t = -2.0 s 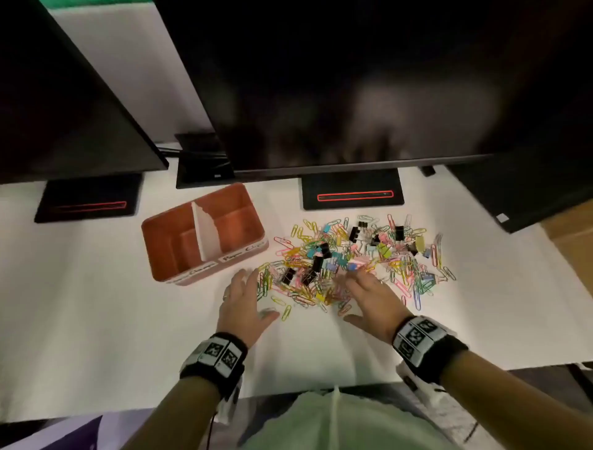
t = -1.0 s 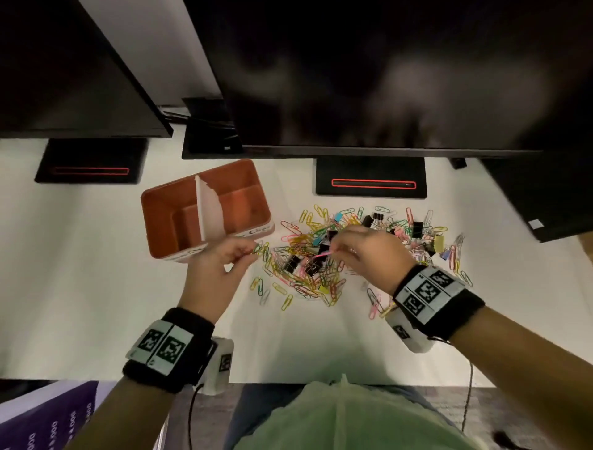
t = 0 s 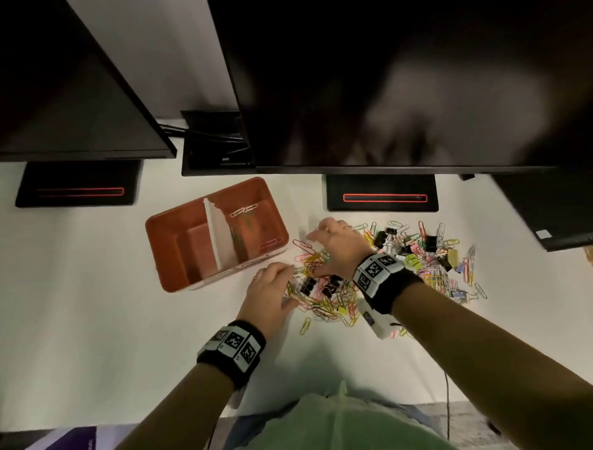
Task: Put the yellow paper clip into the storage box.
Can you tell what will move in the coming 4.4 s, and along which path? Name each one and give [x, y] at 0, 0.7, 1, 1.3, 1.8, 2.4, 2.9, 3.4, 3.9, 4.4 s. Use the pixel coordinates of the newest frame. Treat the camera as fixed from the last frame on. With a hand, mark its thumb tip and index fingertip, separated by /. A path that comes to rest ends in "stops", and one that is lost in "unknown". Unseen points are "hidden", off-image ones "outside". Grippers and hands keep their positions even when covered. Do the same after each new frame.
yellow paper clip: hidden [289, 279] [244, 229] [250, 226] [260, 221] stops
pink paper clip: [303, 246] [305, 262] [282, 225] hidden hidden hidden hidden hidden hidden hidden
left hand: [299, 300]/[294, 266] [289, 286]/[296, 281] [246, 243]/[248, 229] [244, 244]/[235, 221] [290, 318]/[277, 288] [271, 311]/[276, 314] [291, 290]/[294, 272] [292, 291]/[290, 287] [286, 291]/[286, 287] [283, 289]/[285, 285]
right hand: [312, 274]/[309, 238] [316, 263]/[317, 256] [278, 230]/[279, 226] [260, 219]/[256, 203] [326, 259]/[306, 244] [325, 264]/[324, 262] [328, 250]/[326, 249] [322, 256]/[326, 252] [313, 266]/[298, 253] [309, 273]/[311, 262]

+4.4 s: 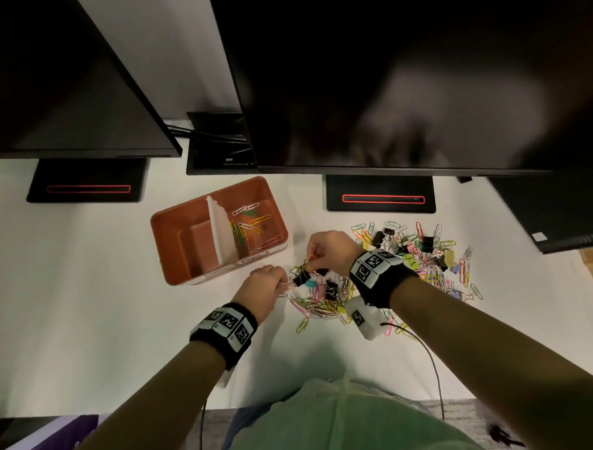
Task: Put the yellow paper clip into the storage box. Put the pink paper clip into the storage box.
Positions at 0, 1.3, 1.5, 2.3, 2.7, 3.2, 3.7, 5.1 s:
black binder clip: [301, 277] [300, 278] [292, 276] [260, 269] stops
black binder clip: [318, 276] [318, 276] [307, 280] [301, 273] stops
left hand: [282, 285]/[284, 282] [304, 290]/[307, 267] [291, 283]/[298, 276] [272, 309]/[271, 292] [273, 305]/[272, 306] [299, 299]/[294, 301] [298, 298]/[304, 290] [272, 280]/[273, 261]
right hand: [307, 270]/[310, 259] [320, 269]/[314, 247] [312, 277]/[307, 254] [312, 265]/[301, 251] [323, 262]/[312, 258] [299, 243]/[294, 228] [309, 257]/[298, 242] [299, 212]/[290, 205]

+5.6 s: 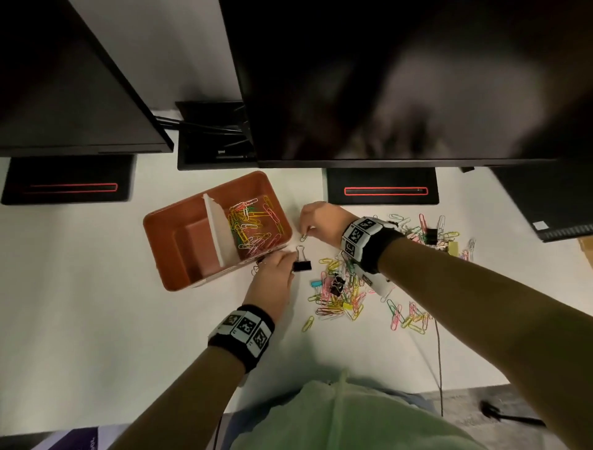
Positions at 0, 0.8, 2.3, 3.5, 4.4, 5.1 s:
black patterned binder clip: [337, 286] [337, 286] [337, 286] [332, 280] [319, 242] [319, 242]
left hand: [289, 270]/[296, 250] [288, 285]/[290, 279] [316, 303]/[315, 300] [313, 298]/[314, 275] [322, 300]/[309, 273] [322, 297]/[321, 287]
right hand: [310, 229]/[302, 233] [331, 269]/[329, 273] [350, 289]/[341, 286] [328, 295]/[317, 278] [337, 280]/[324, 261] [343, 283]/[343, 284]

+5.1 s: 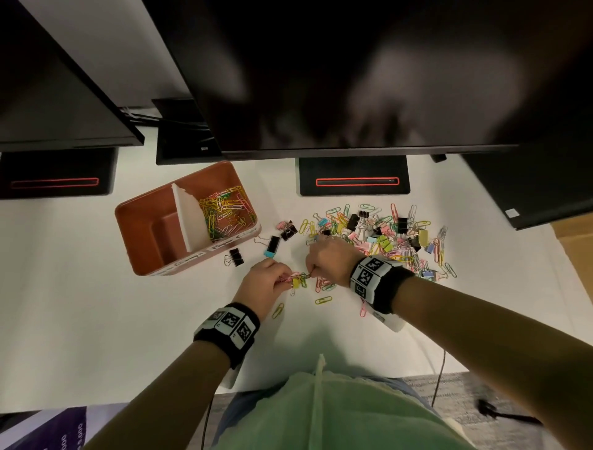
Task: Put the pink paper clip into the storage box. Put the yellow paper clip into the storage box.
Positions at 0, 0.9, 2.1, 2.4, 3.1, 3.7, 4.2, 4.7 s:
pink paper clip: hidden hidden hidden hidden [311, 285] [304, 305] stops
bunch of pink paper clips: [291, 276] [261, 279] [205, 206] hidden hidden hidden hidden hidden
left hand: [291, 285]/[291, 275] [267, 285]/[264, 270] [221, 214]/[215, 207] [241, 245]/[237, 219] [278, 279]/[276, 280] [289, 285]/[287, 283] [281, 309]/[278, 300] [285, 308]/[281, 308]
right hand: [312, 271]/[313, 272] [301, 276]/[296, 267] [233, 199]/[233, 192] [247, 218]/[243, 200] [318, 285]/[319, 281] [316, 281]/[315, 280] [322, 297]/[319, 295] [320, 293]/[319, 291]

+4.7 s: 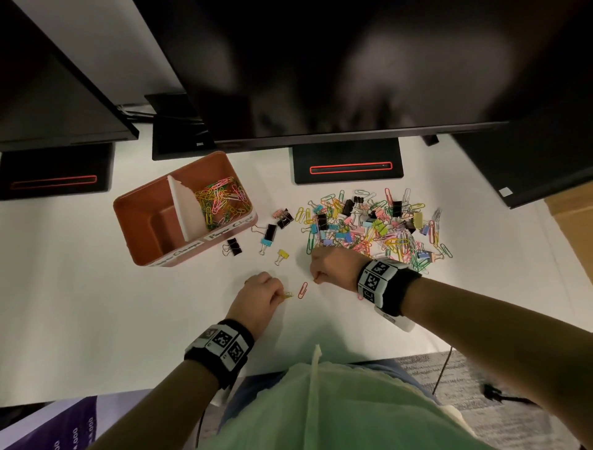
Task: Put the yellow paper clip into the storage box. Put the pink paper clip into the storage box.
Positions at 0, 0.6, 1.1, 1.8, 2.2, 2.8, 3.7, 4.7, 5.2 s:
yellow paper clip: [286, 296] [302, 287] [297, 287] [256, 231] hidden hidden hidden hidden hidden
yellow paper clip: hidden hidden hidden hidden hidden hidden [305, 226] [235, 173] hidden
black binder clip: [322, 222] [322, 222] [322, 222] [322, 222] [322, 222] [322, 222] [317, 226] [339, 187] [339, 187]
left hand: [283, 294]/[280, 294] [308, 289]/[307, 276] [297, 284]/[295, 281] [256, 235]/[256, 233] [208, 204]/[202, 174] [312, 208]/[309, 195] [308, 232]/[307, 219] [234, 176]/[233, 170] [254, 220]/[257, 205]
right hand: [317, 278]/[317, 277] [337, 272]/[330, 260] [328, 260]/[328, 262] [297, 233]/[293, 235] [215, 190]/[211, 169] [344, 196]/[332, 187] [326, 219]/[318, 212] [271, 178]/[268, 174] [279, 182]/[276, 183]

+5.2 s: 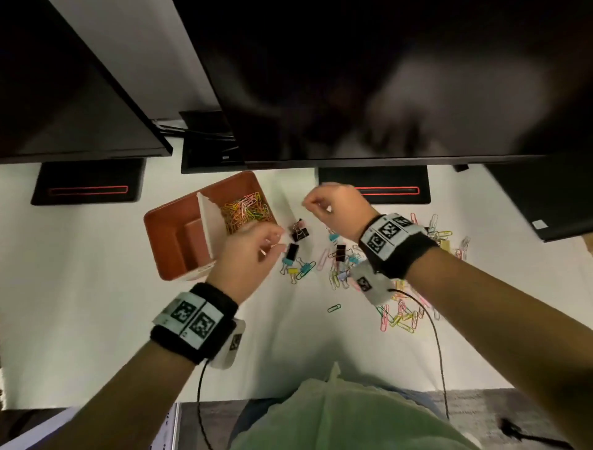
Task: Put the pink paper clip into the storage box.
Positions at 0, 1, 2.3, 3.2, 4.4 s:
pink paper clip: hidden hidden [361, 250] [338, 241] [355, 232]
left hand: [282, 243]/[285, 228] [310, 269]/[308, 258] [335, 277]/[333, 279] [332, 264]/[331, 262] [331, 275]/[328, 272]
right hand: [308, 205]/[304, 205] [344, 247]/[336, 236] [365, 251]/[361, 247] [345, 240]/[341, 237] [361, 231]/[353, 226]

